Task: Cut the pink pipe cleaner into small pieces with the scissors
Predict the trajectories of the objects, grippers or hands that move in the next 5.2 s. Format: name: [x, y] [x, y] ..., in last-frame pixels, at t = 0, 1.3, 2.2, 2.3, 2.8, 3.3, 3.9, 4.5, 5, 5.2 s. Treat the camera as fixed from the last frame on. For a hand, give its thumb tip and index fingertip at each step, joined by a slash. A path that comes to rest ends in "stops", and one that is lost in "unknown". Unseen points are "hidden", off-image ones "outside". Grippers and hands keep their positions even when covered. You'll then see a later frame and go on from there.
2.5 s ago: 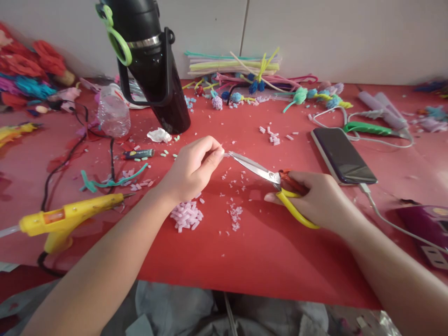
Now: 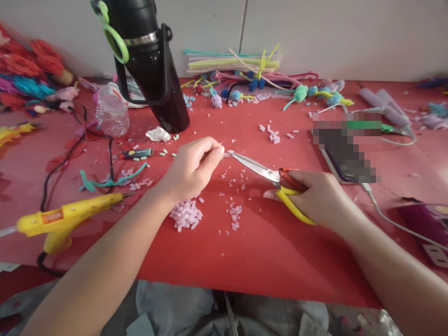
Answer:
small pink pipe cleaner piece: [226, 154] [226, 153] [225, 153] [226, 153] [224, 152] [226, 153] [226, 153] [227, 153] [205, 175] [196, 193]
left hand: [223, 150]/[217, 164] [223, 148]/[214, 166] [223, 148]/[216, 165] [223, 148]/[216, 165] [222, 145]/[214, 166] [224, 148]/[216, 166] [224, 147]/[215, 165] [225, 148]/[215, 166] [208, 169]/[193, 180] [197, 189]/[180, 194]

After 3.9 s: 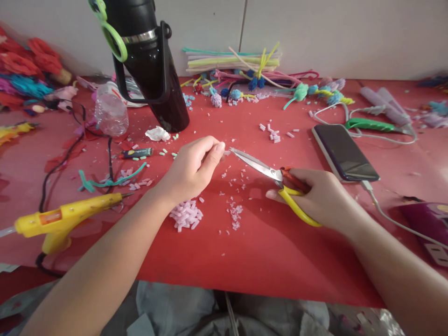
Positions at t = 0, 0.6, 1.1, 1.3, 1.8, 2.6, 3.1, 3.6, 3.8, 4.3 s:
scissors with yellow and red handles: [280, 179] [277, 180] [280, 174] [281, 173] [278, 176] [272, 176] [273, 176] [275, 176] [282, 172] [283, 137]
small pink pipe cleaner piece: [226, 152] [227, 152] [205, 174] [196, 193] [198, 194] [198, 194] [198, 194] [198, 194] [198, 194] hidden
small pink pipe cleaner piece: hidden hidden hidden hidden hidden hidden [279, 126] [254, 115] [224, 144] [247, 168]
left hand: [224, 147]/[215, 164] [225, 147]/[215, 166] [208, 169]/[193, 180] [197, 189]/[179, 194] [213, 135]/[200, 147] [275, 129]/[273, 128] [282, 128]/[278, 128] [258, 112]/[260, 109] [232, 140]/[227, 135] [251, 166]/[235, 163]
right hand: [265, 195]/[302, 193] [265, 196]/[302, 193] [266, 189]/[300, 190] [266, 190]/[301, 190] [266, 188]/[301, 188] [266, 186]/[295, 186] [266, 186]/[295, 186] [267, 188]/[295, 188] [269, 185]/[300, 187] [252, 171]/[272, 171]

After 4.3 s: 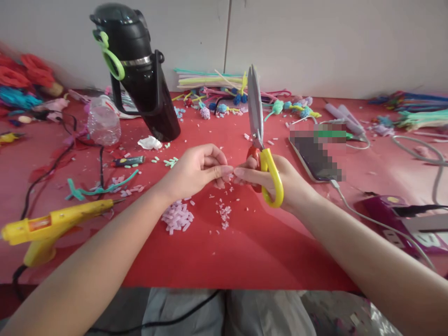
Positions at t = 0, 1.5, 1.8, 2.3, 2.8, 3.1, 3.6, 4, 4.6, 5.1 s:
scissors with yellow and red handles: [260, 145] [268, 156] [264, 169] [265, 179] [263, 181] stops
small pink pipe cleaner piece: [232, 172] [238, 179] [218, 163] [214, 157] stops
left hand: [236, 169]/[223, 167] [237, 178]/[233, 183] [217, 165]/[212, 174] [211, 156]/[205, 169] stops
right hand: [236, 173]/[255, 173] [238, 178]/[258, 180] [249, 186]/[279, 184] [253, 195]/[283, 191] [253, 197]/[286, 191] stops

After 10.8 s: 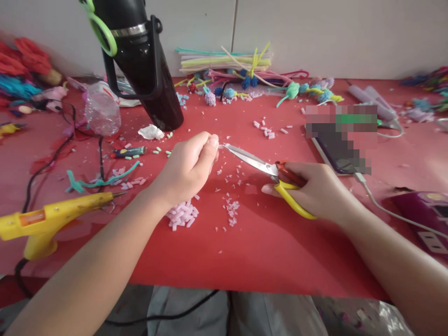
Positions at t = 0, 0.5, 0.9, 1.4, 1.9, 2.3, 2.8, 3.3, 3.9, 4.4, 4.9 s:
small pink pipe cleaner piece: [221, 147] [222, 147] [221, 147] [222, 149] [222, 149] [222, 147] [222, 149] [221, 149] [222, 148] [177, 177] [177, 177]
left hand: [220, 137]/[209, 165] [223, 139]/[212, 165] [222, 139]/[211, 165] [222, 140]/[211, 165] [222, 140]/[211, 165] [221, 140]/[212, 164] [220, 140]/[211, 165] [222, 140]/[211, 166] [222, 140]/[213, 163] [197, 146]/[183, 166] [262, 130]/[263, 128]
right hand: [263, 190]/[300, 186] [262, 188]/[303, 185] [264, 189]/[301, 186] [263, 187]/[303, 185] [262, 188]/[302, 186] [261, 188]/[300, 187] [261, 188]/[301, 187] [264, 187]/[300, 186] [263, 186]/[302, 184] [263, 183]/[301, 183] [265, 185]/[290, 185]

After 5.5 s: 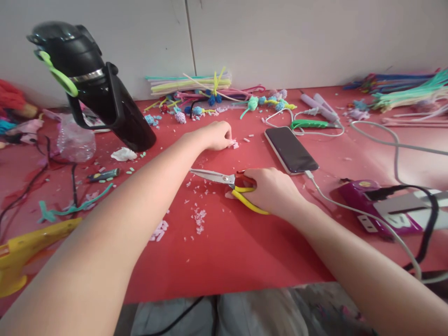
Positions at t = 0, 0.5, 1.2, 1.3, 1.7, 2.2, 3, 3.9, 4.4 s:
scissors with yellow and red handles: [232, 183] [249, 163] [247, 151] [248, 151] [250, 149] [246, 155] [236, 182] stops
small pink pipe cleaner piece: [232, 141] [178, 136] [219, 181] [220, 182] [223, 181] [213, 183] [177, 166] stops
left hand: [235, 146]/[228, 146] [179, 128]/[176, 139] [222, 174]/[217, 181] [223, 175]/[217, 182] [215, 178]/[214, 182] [210, 180]/[208, 187] [174, 162]/[172, 177] stops
right hand: [229, 193]/[253, 190] [233, 182]/[257, 182] [217, 180]/[243, 183] [218, 180]/[244, 183] [223, 181]/[246, 182] [221, 181]/[243, 190] [225, 200]/[258, 191] stops

